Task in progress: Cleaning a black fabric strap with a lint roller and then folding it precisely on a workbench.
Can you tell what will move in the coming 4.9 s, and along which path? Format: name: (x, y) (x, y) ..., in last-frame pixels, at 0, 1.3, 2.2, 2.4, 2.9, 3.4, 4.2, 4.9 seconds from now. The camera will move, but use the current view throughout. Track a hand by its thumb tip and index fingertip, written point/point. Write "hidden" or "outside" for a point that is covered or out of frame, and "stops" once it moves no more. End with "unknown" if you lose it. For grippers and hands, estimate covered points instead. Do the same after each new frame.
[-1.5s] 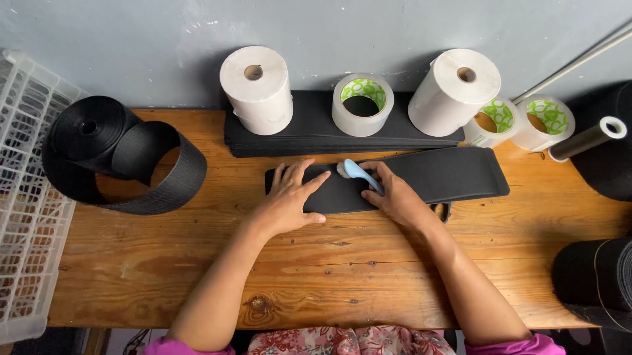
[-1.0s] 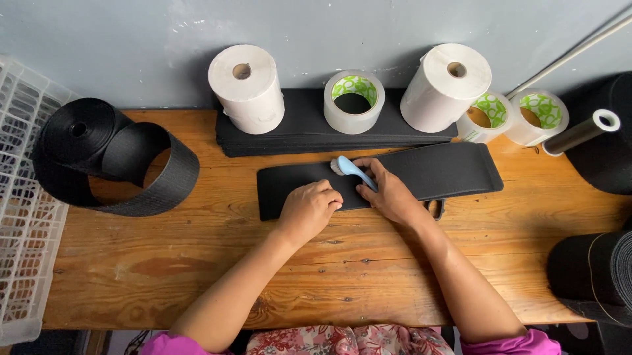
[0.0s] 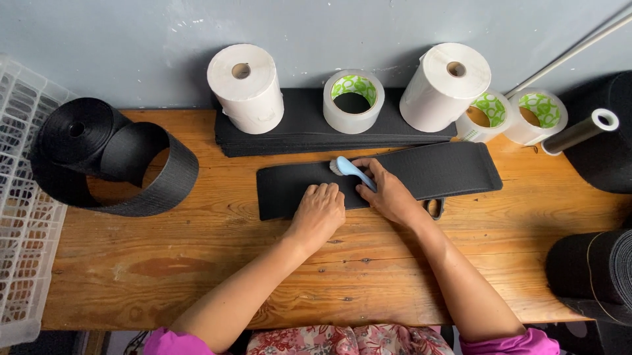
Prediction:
left hand: (339, 206)/(335, 206) (338, 207)/(338, 205) (338, 207)/(339, 207) (336, 206)/(334, 208) (331, 204)/(333, 203) (334, 201)/(329, 204) (339, 204)/(339, 210) (328, 206)/(323, 208)

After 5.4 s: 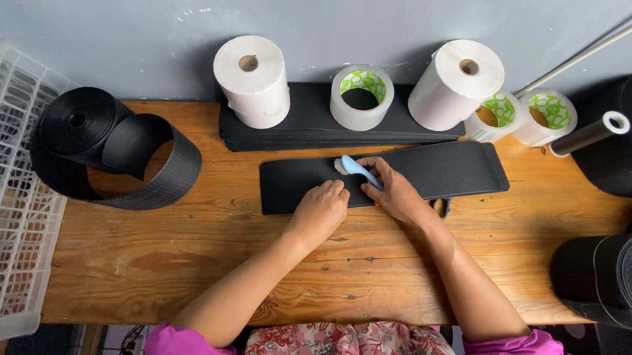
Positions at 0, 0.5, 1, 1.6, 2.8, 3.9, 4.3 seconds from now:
left hand: (342, 203)/(339, 206) (313, 171)/(310, 172) (293, 144)/(289, 150) (299, 195)/(295, 197) (303, 191)/(300, 201) (307, 196)/(304, 202) (305, 190)/(302, 194)

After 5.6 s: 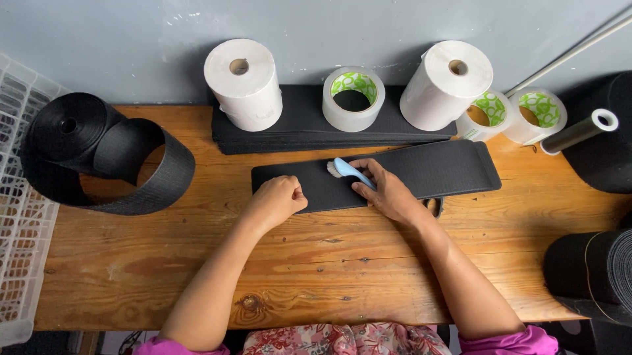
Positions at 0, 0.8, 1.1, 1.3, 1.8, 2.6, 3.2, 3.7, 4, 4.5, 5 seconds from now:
light blue cleaning brush: (350, 172) (327, 180) (296, 219) (331, 182) (313, 190) (280, 252) (305, 270) (278, 252) (306, 192) (297, 253) (287, 261)
left hand: (297, 197)/(295, 201) (284, 174)/(296, 166) (284, 173)/(295, 164) (287, 185)/(294, 167) (288, 187)/(294, 166) (286, 182)/(293, 167) stops
right hand: (354, 185)/(351, 165) (333, 185)/(333, 183) (301, 221)/(306, 225) (340, 189)/(340, 181) (313, 199)/(326, 192) (295, 254)/(295, 249) (320, 256)/(308, 258) (299, 249)/(288, 248) (313, 202)/(314, 197) (310, 246)/(302, 244) (306, 249)/(292, 252)

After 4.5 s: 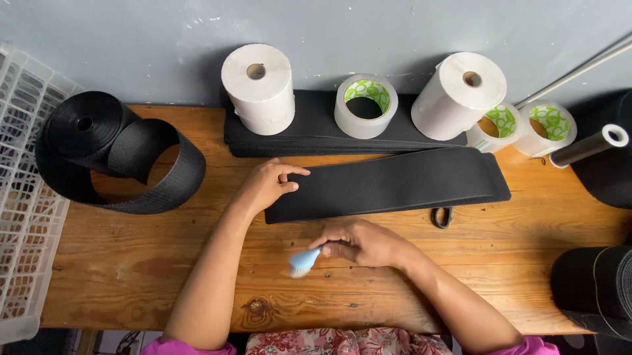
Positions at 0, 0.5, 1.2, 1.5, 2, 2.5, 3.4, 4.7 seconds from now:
light blue cleaning brush: (307, 258) (296, 266) (319, 236) (313, 204) (315, 192) (332, 177) (326, 181) (312, 196)
right hand: (320, 252)/(312, 250) (315, 255)/(301, 257) (329, 232)/(319, 229) (320, 208)/(321, 208) (325, 199)/(320, 195) (340, 187)/(342, 182) (338, 192)/(336, 189) (328, 204)/(321, 204)

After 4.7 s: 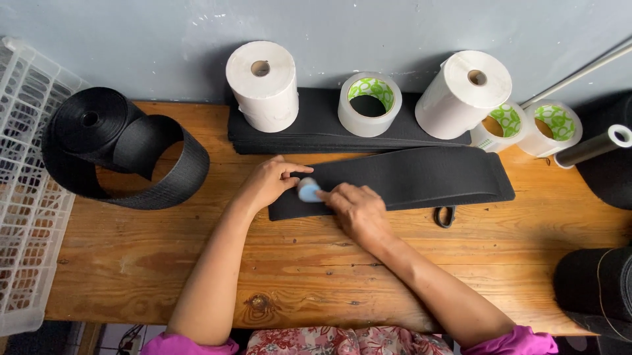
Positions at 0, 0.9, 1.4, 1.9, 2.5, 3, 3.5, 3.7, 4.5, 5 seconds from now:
light blue cleaning brush: (314, 192) (341, 170) (341, 170) (340, 170) (340, 170) (340, 170) (340, 170) (340, 170) (340, 169) (326, 186)
left hand: (298, 182)/(308, 170) (295, 209)/(299, 208) (297, 210)/(298, 211) (299, 211)/(296, 217) (301, 210)/(295, 212) (300, 207)/(298, 210) (315, 275)/(305, 277) (298, 311)/(291, 308) (293, 221)/(292, 164) (292, 220)/(291, 163)
right hand: (330, 200)/(324, 200) (346, 179)/(346, 166) (345, 180)/(345, 166) (345, 180)/(344, 167) (345, 180)/(344, 167) (346, 181)/(344, 167) (345, 180)/(344, 166) (347, 181)/(347, 167) (345, 179)/(345, 166) (333, 195)/(334, 187)

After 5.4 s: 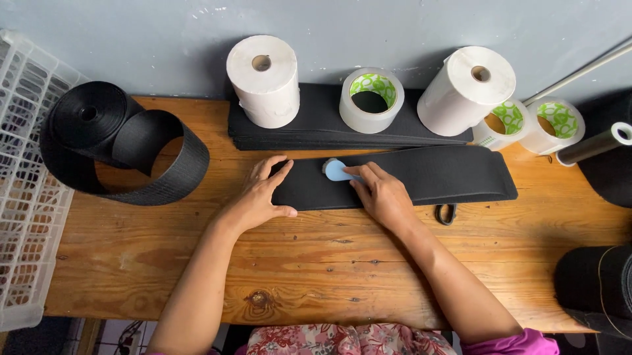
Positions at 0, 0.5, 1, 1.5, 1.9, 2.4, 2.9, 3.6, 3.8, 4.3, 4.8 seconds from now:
light blue cleaning brush: (343, 173) (353, 176) (344, 173) (334, 173) (325, 201) (324, 214) (327, 202) (339, 182) (333, 187) (327, 191) (328, 208)
right hand: (353, 181)/(349, 174) outside/(295, 354) (359, 184)/(357, 169) (348, 185)/(343, 172) (341, 207)/(336, 201) (340, 218)/(328, 211) (342, 209)/(335, 200) (353, 190)/(349, 183) (348, 195)/(338, 185) (337, 197)/(341, 194) (338, 211)/(338, 205)

